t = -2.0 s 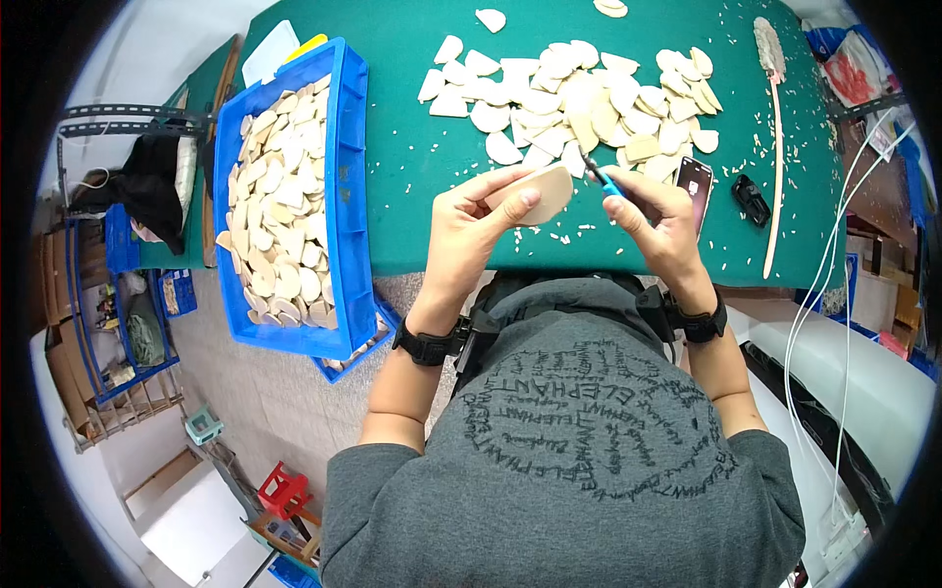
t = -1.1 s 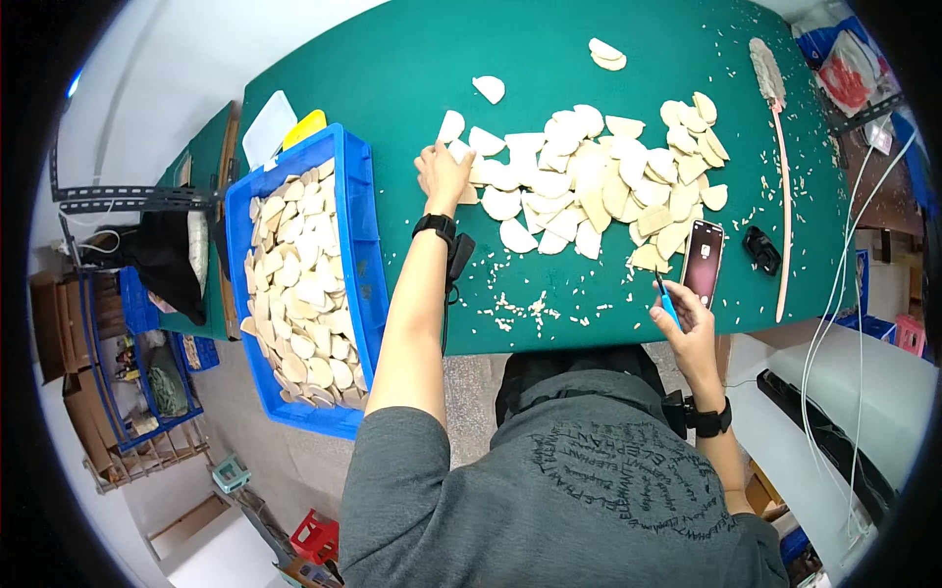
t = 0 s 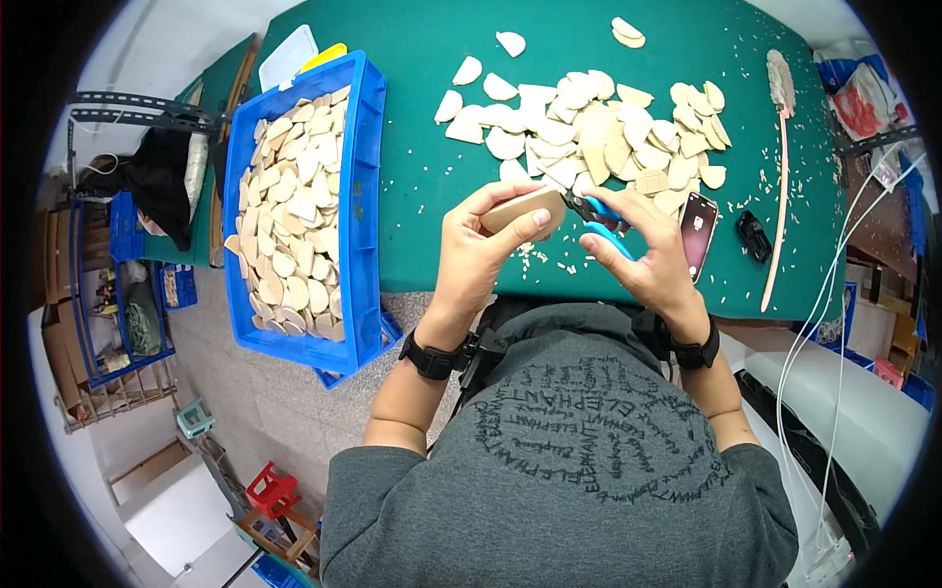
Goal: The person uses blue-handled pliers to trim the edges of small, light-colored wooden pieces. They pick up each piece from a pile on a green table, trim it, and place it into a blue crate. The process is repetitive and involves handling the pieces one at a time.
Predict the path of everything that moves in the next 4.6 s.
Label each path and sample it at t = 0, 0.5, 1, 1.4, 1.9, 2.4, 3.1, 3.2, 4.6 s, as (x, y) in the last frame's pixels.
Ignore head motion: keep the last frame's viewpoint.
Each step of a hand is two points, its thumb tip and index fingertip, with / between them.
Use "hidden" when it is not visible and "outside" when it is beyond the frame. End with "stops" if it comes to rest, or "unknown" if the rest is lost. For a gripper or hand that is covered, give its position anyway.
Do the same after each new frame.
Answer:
blue-handled pliers: (596, 219) (599, 228) (609, 200) (630, 226) (608, 206) (604, 205) (620, 220) stops
half-round wooden piece: (524, 215) (528, 221) (275, 239) hidden hidden hidden hidden hidden hidden
half-round wooden piece: (447, 106) (447, 106) (447, 106) (452, 106) (464, 129) (534, 191) (545, 207) (545, 207) hidden
half-round wooden piece: (465, 126) (465, 126) (465, 126) (465, 126) (465, 126) (465, 126) (465, 126) (465, 126) (473, 164)
left hand: (545, 215)/(538, 189) (547, 222)/(540, 194) (296, 230)/(273, 223) (466, 118)/(438, 109) (476, 143)/(483, 134) (545, 194)/(537, 170) (562, 216)/(551, 187) (562, 216)/(551, 187) (476, 157)/(478, 151)
right hand: (583, 244)/(590, 193) (587, 250)/(594, 213) (599, 216)/(602, 191) (612, 235)/(623, 211) (590, 218)/(603, 193) (592, 226)/(602, 183) (604, 238)/(614, 199) (603, 238)/(614, 200) (606, 234)/(616, 211)

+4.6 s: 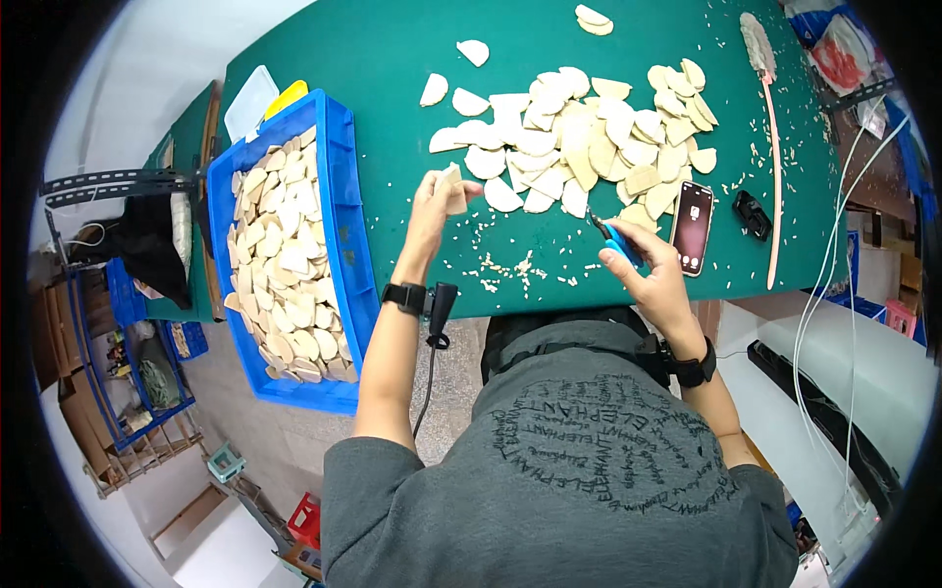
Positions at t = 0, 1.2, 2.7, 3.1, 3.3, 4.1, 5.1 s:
blue-handled pliers: (615, 241) (600, 262) (618, 241) (583, 243) (588, 230) (639, 254) (628, 269)
half-round wooden piece: (453, 191) (530, 278) hidden hidden hidden hidden hidden
half-round wooden piece: (447, 140) (447, 140) (450, 187) (558, 234) (567, 238) (572, 254) (558, 271)
left hand: (456, 184)/(456, 176) (551, 262)/(536, 240) (450, 182)/(461, 175) (504, 226)/(532, 227) (558, 213)/(574, 219) (577, 257)/(562, 219) (590, 276)/(586, 254)
right hand: (600, 256)/(608, 226) (588, 286)/(591, 242) (603, 252)/(609, 223) (575, 261)/(575, 223) (586, 230)/(571, 220) (626, 276)/(632, 233) (620, 296)/(620, 250)

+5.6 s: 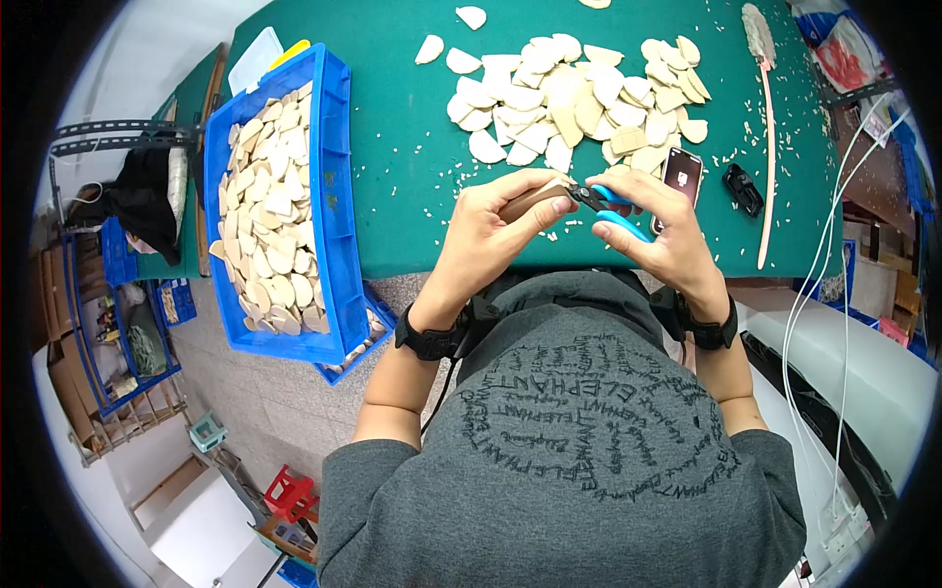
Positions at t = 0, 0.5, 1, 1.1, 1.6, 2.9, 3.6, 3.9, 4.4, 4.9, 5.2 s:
blue-handled pliers: (606, 206) (607, 210) (603, 188) (595, 189) (610, 203) (596, 176) (595, 178) (597, 178) (644, 165) (696, 213) (678, 187)
half-round wooden piece: (533, 200) (534, 202) (437, 225) (346, 249) hidden hidden hidden hidden hidden hidden hidden
half-round wooden piece: hidden hidden hidden hidden hidden (516, 160) (517, 164) (516, 164) (517, 182) (375, 276) (277, 334)
left hand: (567, 206)/(567, 186) (567, 209)/(569, 189) (422, 192)/(436, 214) (323, 225)/(346, 241) (448, 114)/(426, 101) (527, 165)/(515, 138) (532, 169)/(518, 143) (533, 170)/(520, 144) (518, 172)/(520, 152) (361, 246)/(369, 233) (244, 310)/(230, 310)
right hand: (596, 232)/(597, 183) (597, 235)/(598, 192) (586, 206)/(592, 171) (578, 207)/(584, 172) (594, 219)/(603, 186) (577, 195)/(590, 147) (577, 197)/(585, 151) (578, 198)/(587, 155) (628, 180)/(627, 155) (674, 215)/(695, 209) (650, 202)/(692, 185)

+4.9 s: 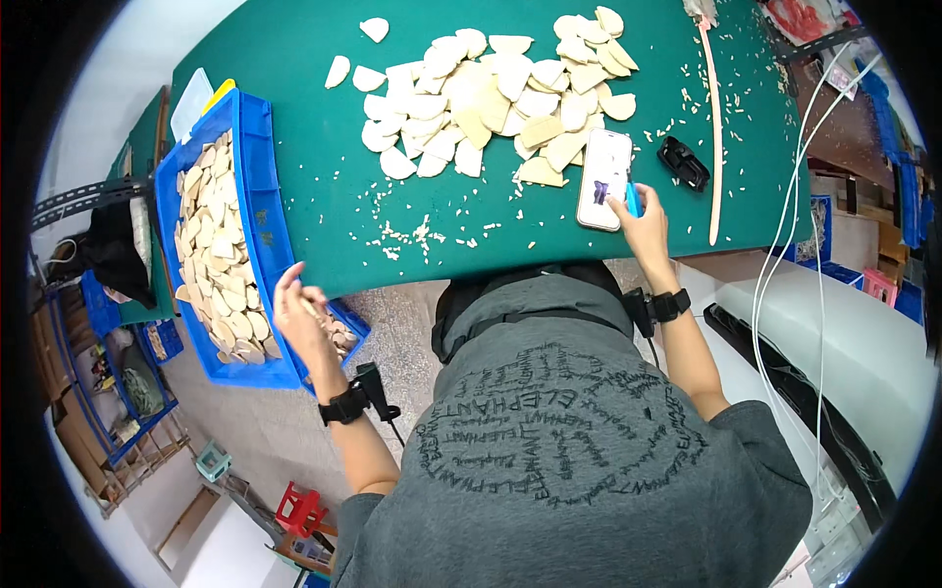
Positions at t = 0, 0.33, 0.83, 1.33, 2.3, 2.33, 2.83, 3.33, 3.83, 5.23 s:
blue-handled pliers: (631, 196) (611, 169) (674, 216) (689, 224) (513, 198) (511, 198) (499, 197) (508, 190) (471, 147) (460, 206)
smartphone: (603, 179) (604, 177) (640, 195) stops
half-round wooden piece: (308, 307) (242, 367) hidden hidden hidden hidden hidden hidden hidden hidden
half-round wooden piece: hidden hidden (473, 131) (475, 146) (426, 190) (424, 191) (412, 185) (410, 189) (277, 271) hidden
left hand: (290, 282)/(296, 268) (209, 350)/(198, 351) (474, 125)/(449, 103) (458, 150)/(458, 141) (403, 171)/(406, 153) (399, 171)/(405, 150) (392, 178)/(397, 157) (383, 179)/(395, 159) (252, 273)/(254, 252) (367, 185)/(408, 174)
right hand: (605, 201)/(631, 191) (582, 189)/(628, 164) (644, 225)/(684, 211) (661, 223)/(696, 216) (490, 226)/(503, 181) (488, 227)/(501, 182) (472, 219)/(487, 174) (477, 212)/(484, 180) (448, 163)/(449, 144) (438, 233)/(448, 186)

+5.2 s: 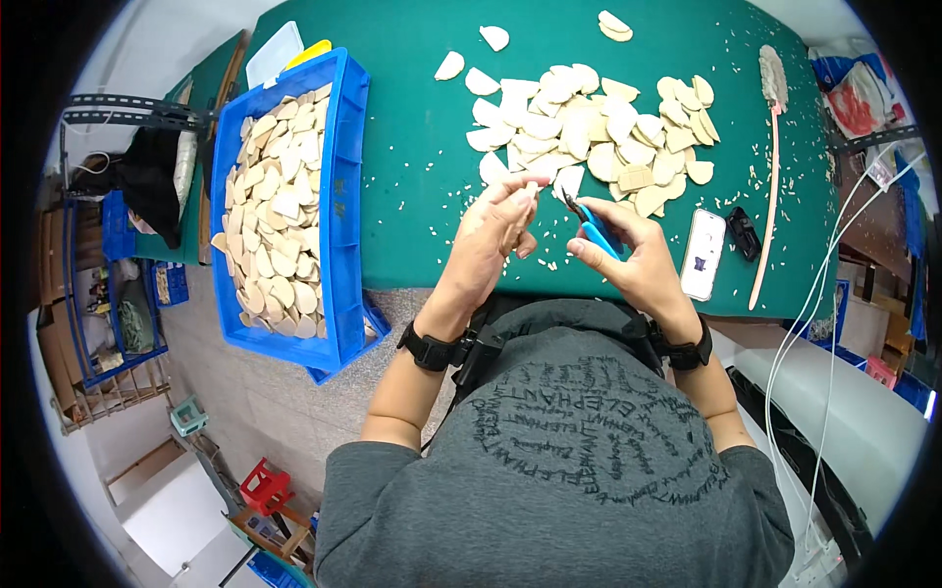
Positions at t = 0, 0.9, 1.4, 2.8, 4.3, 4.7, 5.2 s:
blue-handled pliers: (592, 229) (609, 244) (613, 235) (615, 221) (632, 229) (629, 229) (569, 186)
half-round wooden piece: (514, 210) (553, 225) (537, 221) hidden hidden hidden hidden
half-round wooden piece: hidden hidden hidden (515, 184) (570, 217) (567, 217) (533, 238)
half-round wooden piece: hidden hidden hidden hidden (537, 198) (536, 198) (492, 217)
left hand: (517, 185)/(547, 187) (575, 234)/(567, 190) (567, 226)/(551, 192) (501, 160)/(505, 160) (574, 228)/(558, 179) (572, 227)/(558, 179) (533, 249)/(518, 203)
right hand: (571, 248)/(579, 208) (586, 265)/(593, 218) (593, 248)/(596, 213) (596, 227)/(602, 205) (613, 242)/(614, 209) (617, 241)/(612, 219) (551, 196)/(542, 193)

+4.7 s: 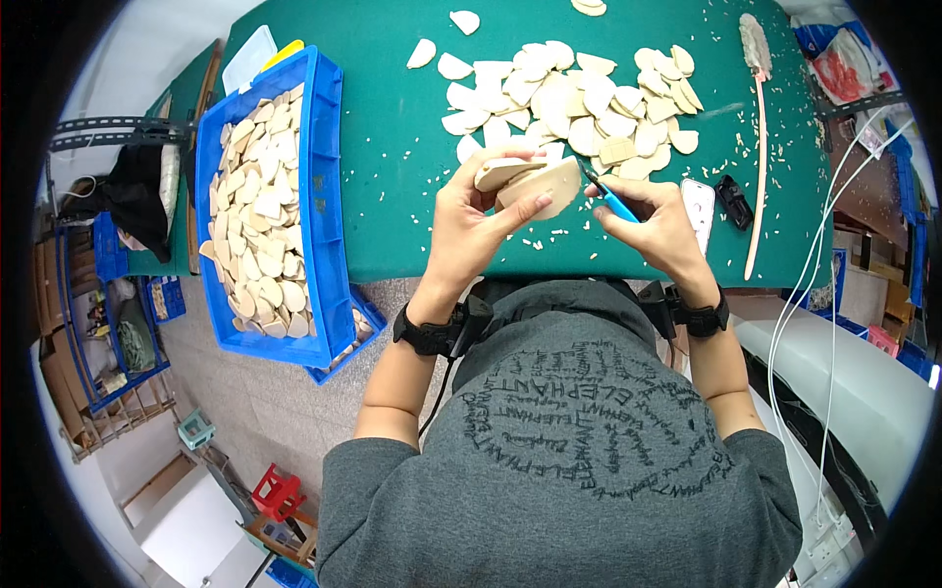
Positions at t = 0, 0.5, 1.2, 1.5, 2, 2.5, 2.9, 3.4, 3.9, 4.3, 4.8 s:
blue-handled pliers: (611, 200) (541, 158) (520, 168) (507, 180) (582, 176) (604, 196) (603, 197) (605, 189) (520, 170) (519, 184) (542, 188)
half-round wooden piece: (542, 190) (509, 215) (294, 250) hidden hidden hidden hidden hidden hidden hidden hidden
half-round wooden piece: (508, 173) (465, 196) (311, 243) (451, 173) (524, 192) (536, 204) (532, 208) (527, 212) (498, 245) (273, 253) hidden
half-round wooden piece: hidden hidden hidden (414, 192) (467, 189) (478, 197) (476, 204) (469, 207) (443, 229) (273, 268) (457, 192)
left hand: (548, 200)/(530, 152) (508, 225)/(491, 180) (309, 242)/(295, 233) (437, 181)/(445, 167) (509, 184)/(499, 164) (525, 197)/(510, 178) (523, 203)/(508, 183) (517, 208)/(502, 187) (461, 225)/(453, 204) (263, 259)/(260, 239) (449, 188)/(448, 155)
right hand: (598, 213)/(593, 190) (522, 169)/(515, 168) (501, 171)/(497, 171) (477, 208)/(482, 169) (555, 197)/(553, 163) (586, 225)/(578, 179) (588, 222)/(576, 182) (587, 210)/(577, 188) (505, 177)/(497, 184) (495, 196)/(492, 188) (515, 219)/(516, 172)

